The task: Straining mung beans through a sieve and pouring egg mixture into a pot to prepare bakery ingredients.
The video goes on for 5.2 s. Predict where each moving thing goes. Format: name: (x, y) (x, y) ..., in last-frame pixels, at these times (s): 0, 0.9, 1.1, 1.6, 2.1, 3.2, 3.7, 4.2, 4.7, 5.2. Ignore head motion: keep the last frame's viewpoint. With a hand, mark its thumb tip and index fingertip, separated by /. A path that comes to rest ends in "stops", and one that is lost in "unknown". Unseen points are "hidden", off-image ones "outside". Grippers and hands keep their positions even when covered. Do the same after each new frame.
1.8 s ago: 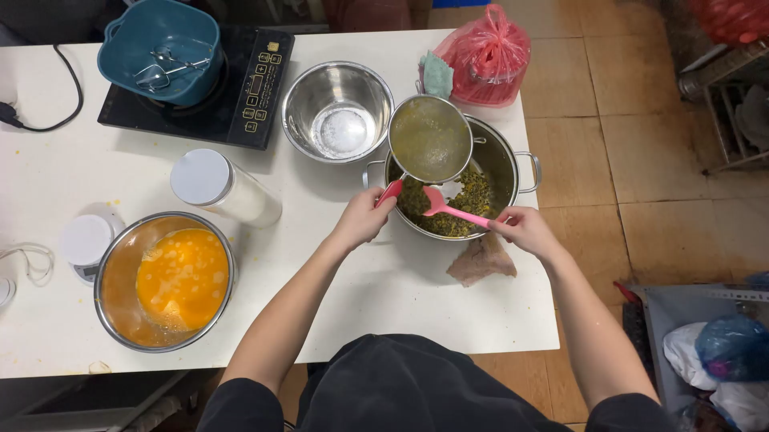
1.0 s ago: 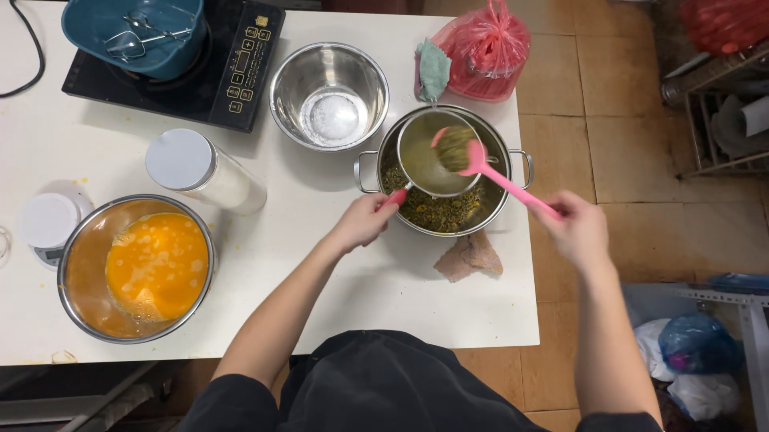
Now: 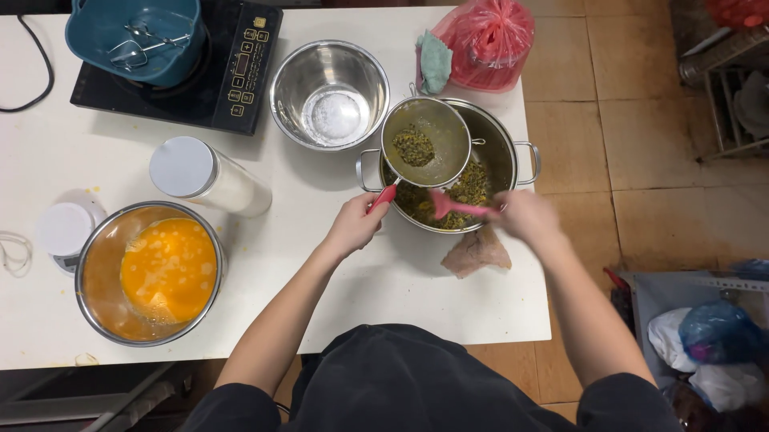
metal sieve with red handle: (425, 142) (437, 130) (454, 137) (414, 153) (186, 241) (119, 250) (129, 248) (100, 236) (126, 247) (124, 244)
pink spatula: (464, 209) (524, 196) (491, 176) (483, 171) (228, 248) (138, 260) (140, 267) (108, 250) (136, 246) (151, 239)
left hand: (387, 204)/(389, 208) (396, 191)/(394, 197) (410, 196)/(407, 205) (373, 227)/(378, 231) (184, 326)/(197, 328) (106, 334)/(121, 335) (113, 329)/(128, 331) (87, 325)/(104, 326) (106, 328)/(122, 327) (107, 326)/(122, 325)
right hand: (486, 217)/(497, 212) (559, 236)/(558, 241) (521, 210)/(532, 206) (511, 225)/(510, 222) (274, 265)/(264, 241) (159, 269)/(168, 256) (163, 277)/(181, 269) (132, 268)/(144, 249) (161, 265)/(170, 248) (191, 263)/(189, 249)

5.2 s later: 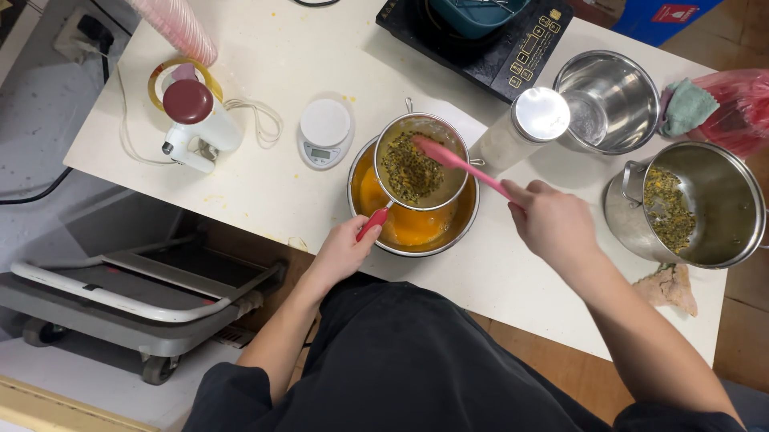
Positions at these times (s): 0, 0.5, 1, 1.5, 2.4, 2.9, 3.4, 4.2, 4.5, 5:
metal sieve with red handle: (421, 162) (419, 153) (431, 165) (445, 182) (434, 179) (419, 176) (390, 177) (739, 167) (734, 192) (713, 196)
pink spatula: (471, 169) (462, 196) (483, 197) (473, 191) (490, 160) (468, 195) (473, 176) outside (766, 212) (752, 220)
left hand: (379, 228)/(377, 231) (377, 221)/(375, 223) (388, 229)/(384, 231) (397, 243)/(391, 244) (385, 240)/(380, 240) (377, 238)/(371, 240) (361, 246)/(361, 250) (647, 219)/(629, 217) (653, 219)/(637, 213) (635, 211)/(623, 203)
right hand: (511, 205)/(505, 192) (518, 230)/(492, 210) (526, 229)/(513, 210) (516, 226)/(508, 208) (527, 200)/(517, 182) (513, 220)/(501, 203) (511, 220)/(507, 200) outside outside outside

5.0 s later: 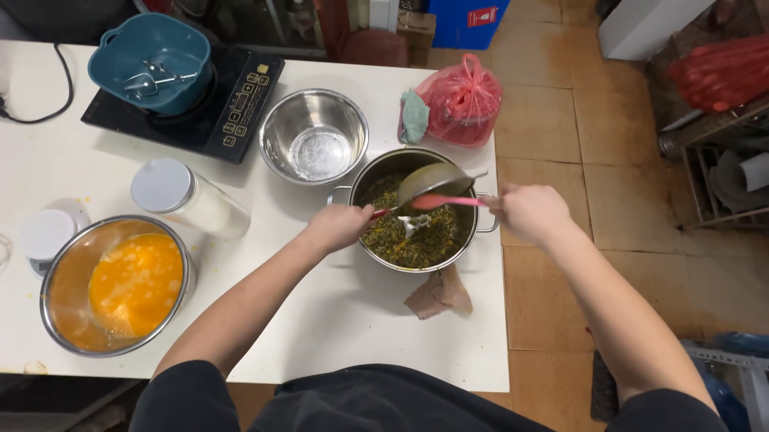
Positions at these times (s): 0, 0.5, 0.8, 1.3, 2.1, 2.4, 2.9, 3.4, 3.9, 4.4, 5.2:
metal sieve with red handle: (431, 187) (431, 182) (430, 176) (424, 177) (428, 167) (410, 175) (431, 177) (438, 149) (435, 167) (445, 163) (412, 164)
pink spatula: (459, 200) (481, 191) (478, 192) (463, 201) (452, 212) (498, 221) (491, 224) (484, 229) (481, 235) (469, 231) (481, 243)
left hand: (370, 222)/(361, 217) (368, 218)/(358, 215) (368, 217)/(358, 214) (367, 219)/(360, 215) (365, 215)/(358, 210) (364, 227)/(363, 232) (366, 230)/(366, 242) (383, 207)/(380, 221) (381, 223)/(380, 235) (386, 221)/(387, 236) (378, 221)/(373, 233)
right hand: (496, 208)/(485, 200) (504, 222)/(501, 213) (502, 224)/(498, 214) (494, 233)/(490, 220) (492, 235)/(484, 223) (518, 259)/(514, 247) (501, 249)/(505, 234) (494, 258)/(497, 243) (491, 266)/(496, 250) (480, 262)/(484, 247) (499, 278)/(503, 267)

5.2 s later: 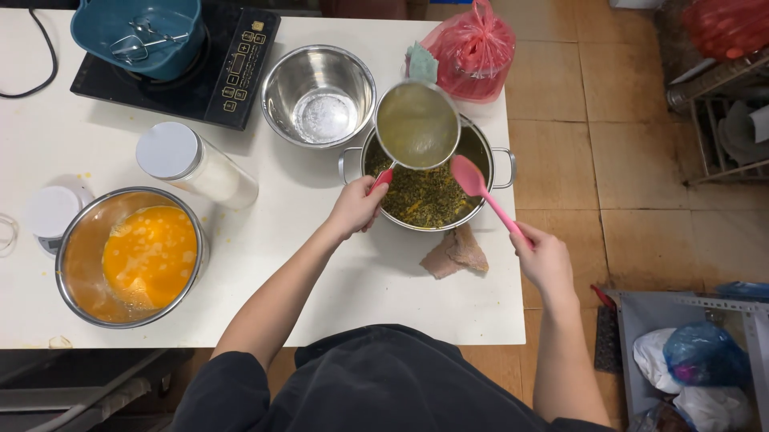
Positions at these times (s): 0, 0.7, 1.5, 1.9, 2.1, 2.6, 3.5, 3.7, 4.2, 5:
metal sieve with red handle: (417, 125) (431, 150) (436, 165) stops
pink spatula: (491, 202) (497, 184) (459, 190) stops
steel bowl of egg mixture: (130, 257) (130, 257) (130, 257) (130, 257) (130, 257) (127, 254) (152, 261) (148, 260) (163, 259) (212, 266)
small white kitchen scale: (58, 216) (58, 216) (58, 216) (58, 216) (58, 216) (46, 219) (57, 227) (58, 228) (76, 222) (110, 246)
left hand: (385, 184)/(381, 197) (405, 193)/(400, 210) (259, 313)/(257, 304) (191, 324)/(191, 303) (115, 320)/(115, 300) (79, 254)/(76, 250) (83, 258)/(42, 206) (79, 261)/(52, 205) (90, 255)/(63, 203) (125, 278)/(91, 231)
right hand: (511, 235)/(514, 225) (517, 220)/(517, 216) (366, 297)/(362, 297) outside outside (216, 271)/(226, 266) (217, 300)/(225, 289) (216, 296)/(222, 288) (230, 290)/(231, 282) (279, 271)/(283, 260)

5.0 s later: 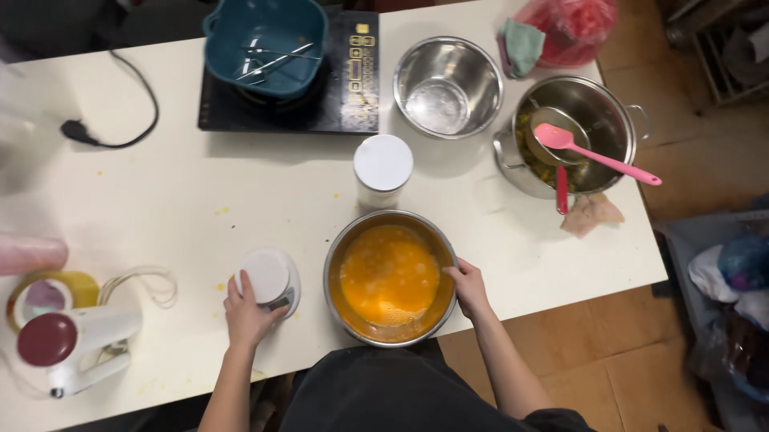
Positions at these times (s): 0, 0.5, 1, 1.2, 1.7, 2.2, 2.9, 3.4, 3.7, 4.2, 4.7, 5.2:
metal sieve with red handle: (558, 137) (558, 137) (558, 137) (558, 137) (558, 137) (558, 137) (578, 119) (606, 116) (596, 89) (619, 88) (620, 85) (603, 87)
pink spatula: (595, 156) (595, 156) (595, 156) (595, 156) (595, 156) (607, 147) (627, 143) (621, 125) (670, 91) (645, 82) (621, 124) (593, 150)
steel bowl of egg mixture: (390, 278) (399, 280) (407, 277) stops
small white kitchen scale: (269, 283) (282, 288) (282, 283) (279, 279) (293, 283) stops
left hand: (286, 311)/(241, 273) (298, 315)/(252, 278) (299, 310)/(255, 274) (297, 311)/(253, 273) (308, 279)/(281, 258) (580, 209)/(567, 205) (575, 199)/(573, 217) (586, 204)/(571, 217) (577, 182)/(563, 198) (589, 178)/(572, 188) (592, 180)/(579, 187) (588, 190)/(575, 196)
right hand: (446, 269)/(440, 259) (470, 257)/(460, 255) (475, 255)/(466, 256) (482, 262)/(472, 259) (605, 231)/(600, 227) (635, 159)/(657, 141) (653, 182)/(648, 188) (692, 147)/(689, 135) (742, 119)/(738, 101) (730, 113)/(719, 103) (685, 153)/(677, 140) (654, 179)/(637, 176)

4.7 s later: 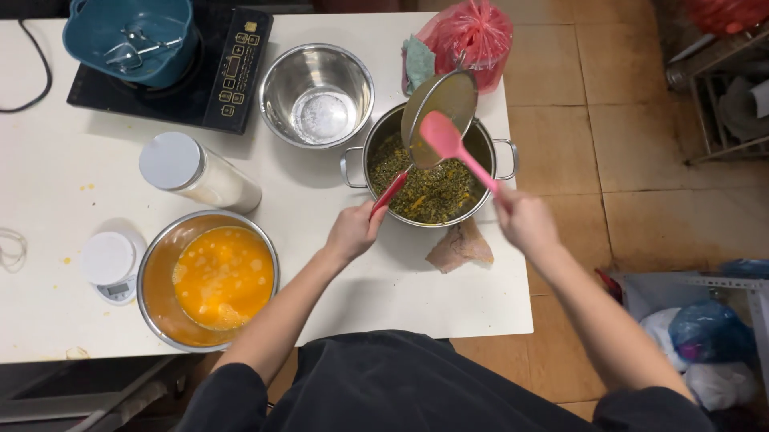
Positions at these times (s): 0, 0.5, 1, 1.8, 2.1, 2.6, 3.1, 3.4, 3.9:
metal sieve with red handle: (440, 119) (430, 119) (403, 120) (402, 147) (340, 209) (219, 242) (215, 240) (218, 245) (192, 244)
pink spatula: (469, 161) (425, 182) (479, 190) (503, 200) (462, 189) (325, 221) (232, 263) (222, 266) (189, 261)
left hand: (385, 210)/(379, 215) (394, 220)/(387, 225) (373, 217)/(369, 231) (354, 238)/(355, 258) (290, 317)/(292, 342) (219, 335)/(232, 356) (210, 326)/(219, 350) (219, 333)/(216, 358) (231, 273)/(240, 268)
right hand: (496, 200)/(495, 186) (444, 219)/(434, 214) (494, 239)/(500, 222) (507, 242)/(498, 237) (469, 232)/(459, 231) (365, 256)/(359, 258) (281, 287)/(285, 272) (272, 289)/(277, 263) (503, 201)/(512, 193)

